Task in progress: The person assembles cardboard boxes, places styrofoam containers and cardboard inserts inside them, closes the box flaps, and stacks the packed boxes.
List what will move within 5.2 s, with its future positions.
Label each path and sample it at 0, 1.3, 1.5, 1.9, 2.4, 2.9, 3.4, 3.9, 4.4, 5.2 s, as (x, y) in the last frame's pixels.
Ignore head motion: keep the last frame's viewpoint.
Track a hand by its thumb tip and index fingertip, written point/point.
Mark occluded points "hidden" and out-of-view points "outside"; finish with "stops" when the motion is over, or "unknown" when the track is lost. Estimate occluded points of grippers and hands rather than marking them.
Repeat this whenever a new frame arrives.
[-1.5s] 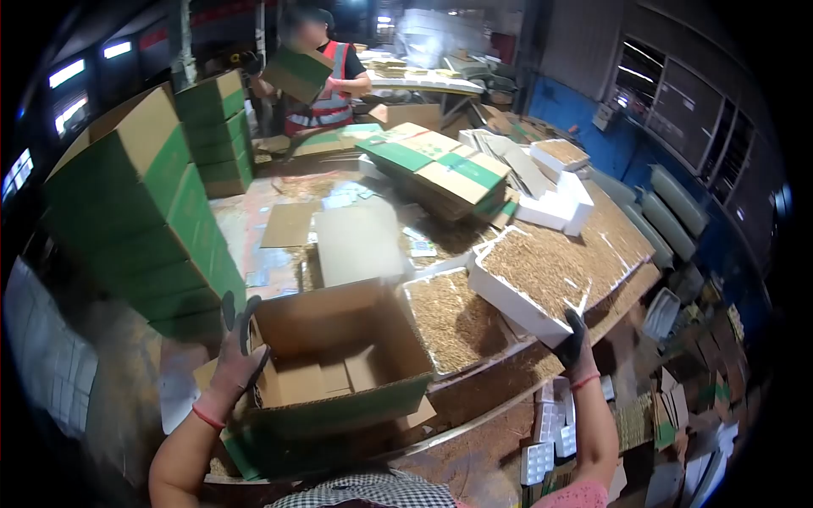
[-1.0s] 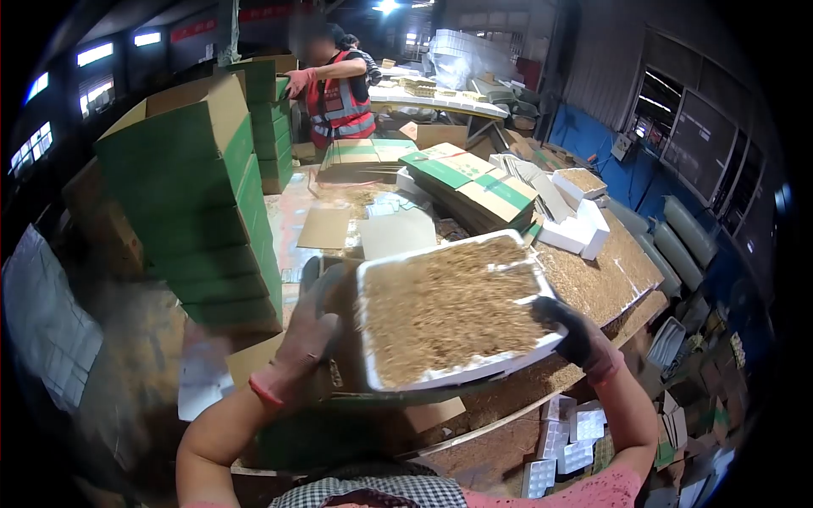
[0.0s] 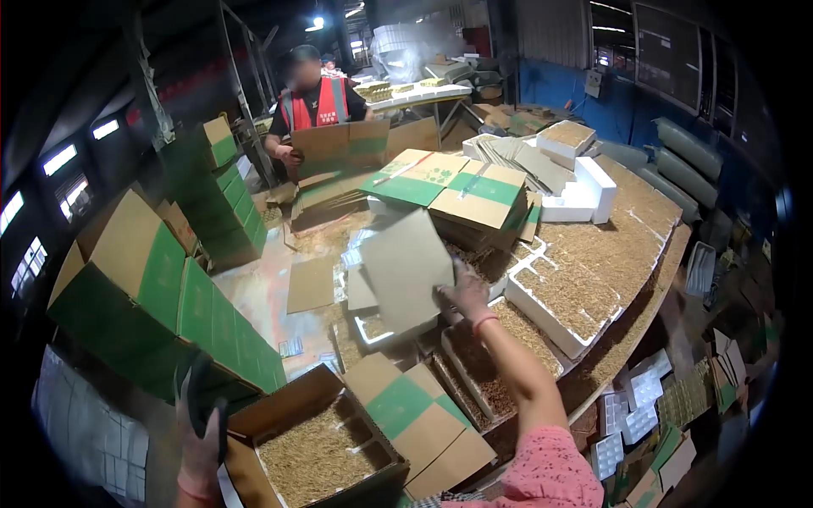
green and brown cardboard box: (315, 451) (317, 491) (319, 478) (305, 470) (325, 410) (114, 228) (88, 221) stops
green and brown cardboard box: (413, 419) (413, 419) (413, 419) (413, 419) (413, 419) (413, 419) (413, 419) (325, 454) (302, 477) (310, 431)
cardboard insert sheet: (409, 269) (321, 433) (314, 466) (299, 465) (299, 465) hidden hidden hidden hidden hidden
small printed card: hidden (426, 271) (251, 451) (237, 504) (237, 504) hidden hidden hidden hidden hidden
left hand: (221, 409)/(199, 362) (302, 502)/(316, 488) (290, 500)/(288, 472) (264, 479)/(257, 461) (250, 455)/(236, 418) (84, 325)/(75, 299) (167, 423)/(160, 418) (242, 472)/(235, 454) (263, 474)/(239, 426) (375, 480)/(374, 445)
right hand: (440, 287)/(455, 264) (448, 278)/(443, 258) (305, 434)/(276, 430) (350, 445)/(319, 438) (412, 384)/(412, 367) (160, 179)/(160, 197) (386, 354)/(398, 325) (397, 381)/(393, 357) (355, 400)/(333, 379) (308, 413)/(285, 383)

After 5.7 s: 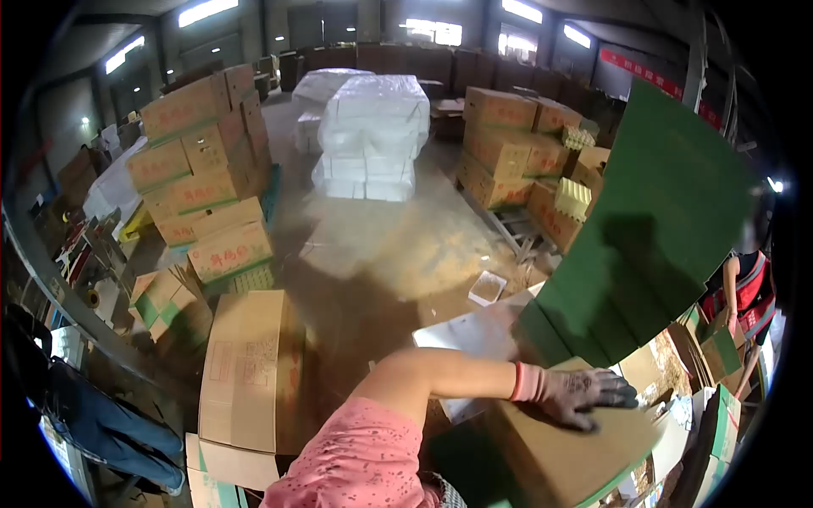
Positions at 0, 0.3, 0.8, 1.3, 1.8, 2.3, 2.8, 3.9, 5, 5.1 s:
green and brown cardboard box: (559, 451) (579, 459) (563, 476) (570, 483) (581, 498) (573, 472) (628, 483) (575, 464) (564, 449) (558, 452)
styrofoam tray of husks: hidden hidden outside outside outside (557, 442) (552, 453) (552, 453) hidden hidden
cardboard insert sheet: (669, 439) (669, 439) (669, 439) (669, 439) (669, 439) (669, 439) (669, 439) (698, 438) (558, 457) (558, 457)
small printed card: (660, 497) (660, 497) (660, 497) (660, 497) (660, 497) (660, 497) (671, 492) (552, 460) hidden hidden
left hand: (585, 439)/(632, 399) (584, 408)/(593, 391) (573, 421)/(584, 419) (579, 425)/(595, 418) (617, 421)/(637, 417) (584, 408)/(607, 401) (652, 444)/(694, 401) (579, 394)/(600, 384) (526, 452)/(539, 396) (523, 450)/(541, 394)
right hand: (519, 479)/(539, 452) (506, 467)/(526, 435) outside outside unknown

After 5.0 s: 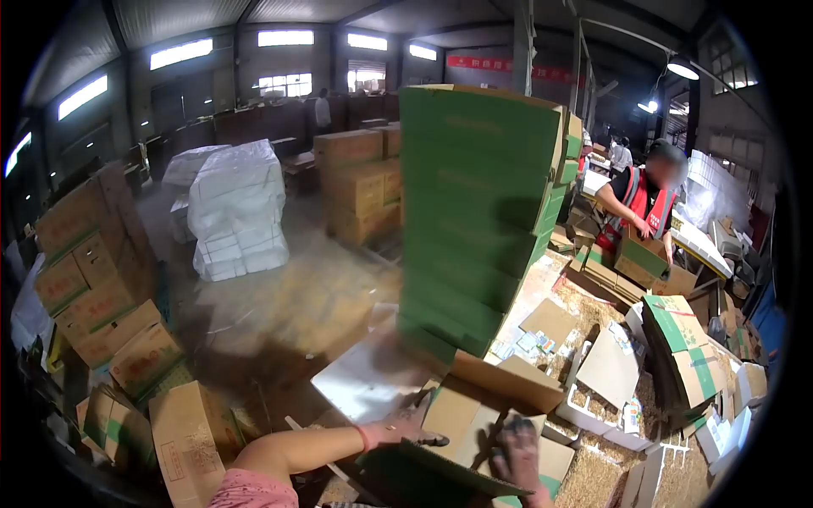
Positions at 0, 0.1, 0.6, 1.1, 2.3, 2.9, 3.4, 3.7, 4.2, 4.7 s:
green and brown cardboard box: (483, 425) (481, 430) (673, 246) (522, 79) hidden (482, 91) stops
green and brown cardboard box: (553, 470) (553, 470) (553, 470) (553, 470) (468, 456) (549, 424) (543, 438) (508, 448) (489, 427) (515, 474)
left hand: (442, 441)/(432, 391) (437, 442)/(430, 388) (435, 172)/(420, 130) (429, 123)/(435, 106) (401, 367)/(410, 367) (483, 413)/(489, 374) (518, 385)/(525, 341) (500, 492)/(525, 487) (469, 415)/(498, 362) (462, 405)/(469, 379)
right hand: (514, 454)/(530, 434) (514, 461)/(534, 442) (709, 338)/(702, 313) (570, 113)/(554, 124) (562, 451)/(577, 446) (622, 422)/(654, 397) (529, 470)/(531, 459) (607, 365)/(628, 340) (509, 492)/(516, 477) (539, 491)/(569, 455)

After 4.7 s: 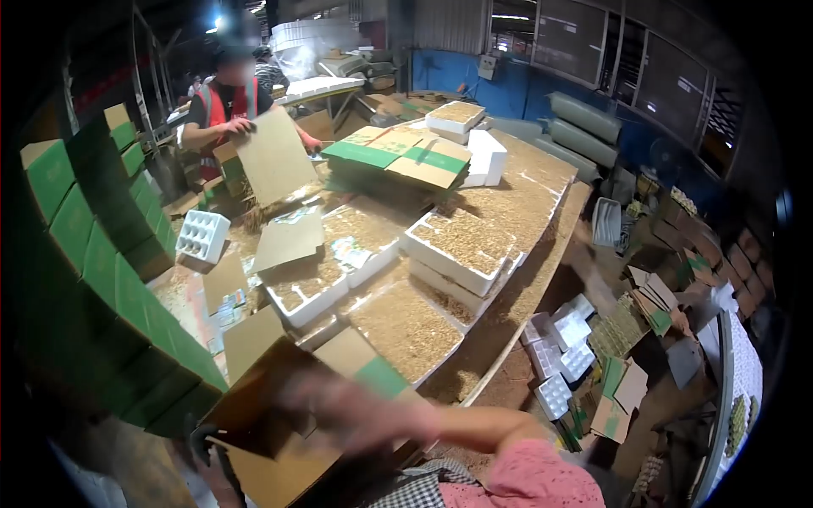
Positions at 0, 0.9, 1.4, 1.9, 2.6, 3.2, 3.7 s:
green and brown cardboard box: (299, 438) (301, 425) (293, 415) (288, 424) (293, 435) stops
styrofoam tray of husks: (457, 244) (469, 259) (385, 301) (280, 425) (297, 386) stops
cardboard insert sheet: (290, 241) (290, 241) (290, 241) (290, 241) (291, 237) (280, 361) (274, 412)
small printed card: (349, 254) (349, 254) (349, 254) (349, 254) (349, 254) (350, 249) (270, 295)
left hand: (219, 442)/(198, 420) (223, 445)/(217, 427) (214, 400)/(215, 372) (203, 435)/(200, 401) (257, 309)/(235, 250) (253, 403)/(249, 382) (271, 480)/(271, 476)
right hand: (318, 437)/(289, 391) (507, 280)/(512, 271) (481, 300)/(460, 287) (338, 409)/(345, 398) (285, 256)/(280, 244) (361, 254)/(364, 248) (287, 309)/(277, 291)

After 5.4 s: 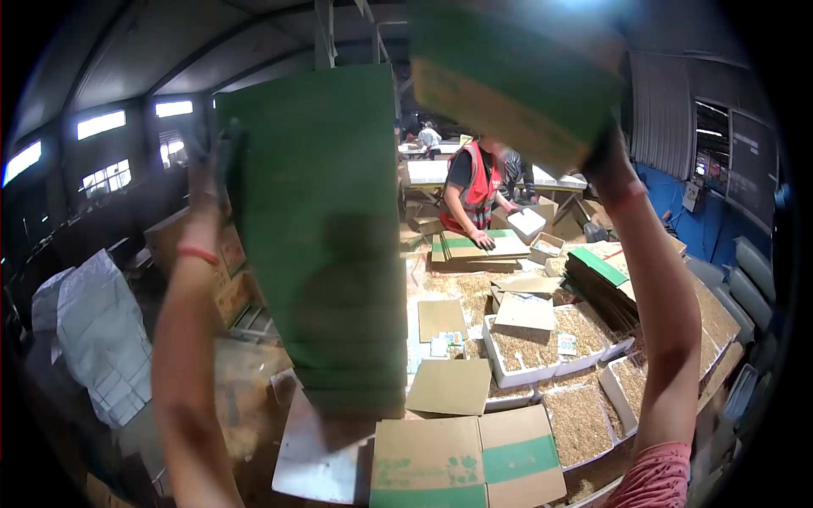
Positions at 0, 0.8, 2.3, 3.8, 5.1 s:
green and brown cardboard box: (518, 83) (320, 130) hidden (338, 100) (338, 100)
green and brown cardboard box: (464, 460) (464, 460) (464, 460) (488, 433) (485, 442)
stack of green boxes: (324, 241) (343, 252) (315, 242) stops
left hand: (232, 147)/(228, 126) (343, 400)/(365, 392) (343, 400)/(347, 399) (538, 460)/(546, 448) (425, 415)/(413, 398)
right hand: (595, 95)/(571, 93) (389, 118)/(404, 113) (499, 339)/(513, 315) (526, 332)/(538, 303) (631, 426)/(644, 413)

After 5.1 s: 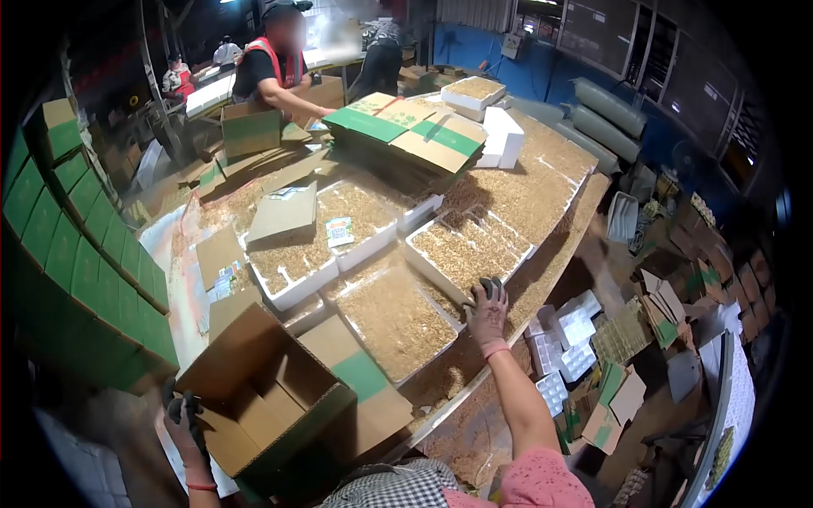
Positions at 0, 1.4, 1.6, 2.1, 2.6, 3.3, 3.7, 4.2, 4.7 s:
green and brown cardboard box: (267, 400) (250, 411) (249, 401) (242, 365) (228, 390) (239, 427) (233, 434) (231, 422) (249, 420)
styrofoam tray of husks: (467, 254) (249, 407) (265, 409) (265, 409) (265, 409) (265, 409) (265, 409) hidden hidden
cardboard insert sheet: (282, 216) (282, 216) (282, 216) (282, 216) (251, 275) (291, 242) (254, 392) (234, 428) (246, 422)
small printed card: (339, 231) (339, 231) (339, 231) (279, 282) (260, 440) (260, 440) hidden hidden hidden
left hand: (186, 399)/(174, 383) (176, 417)/(172, 386) (160, 387)/(150, 366) (250, 291)/(227, 239) (195, 391)/(184, 361) (185, 421)/(180, 398) (181, 423)/(163, 385) (177, 420)/(165, 397) (243, 444)/(192, 419)
right hand: (469, 310)/(478, 291) (280, 382)/(289, 368) (269, 289)/(277, 268) (288, 276)/(277, 262) (280, 268)/(279, 266) (299, 234)/(302, 229) (233, 448)/(211, 431) (265, 409)/(235, 398) (286, 375)/(282, 348)

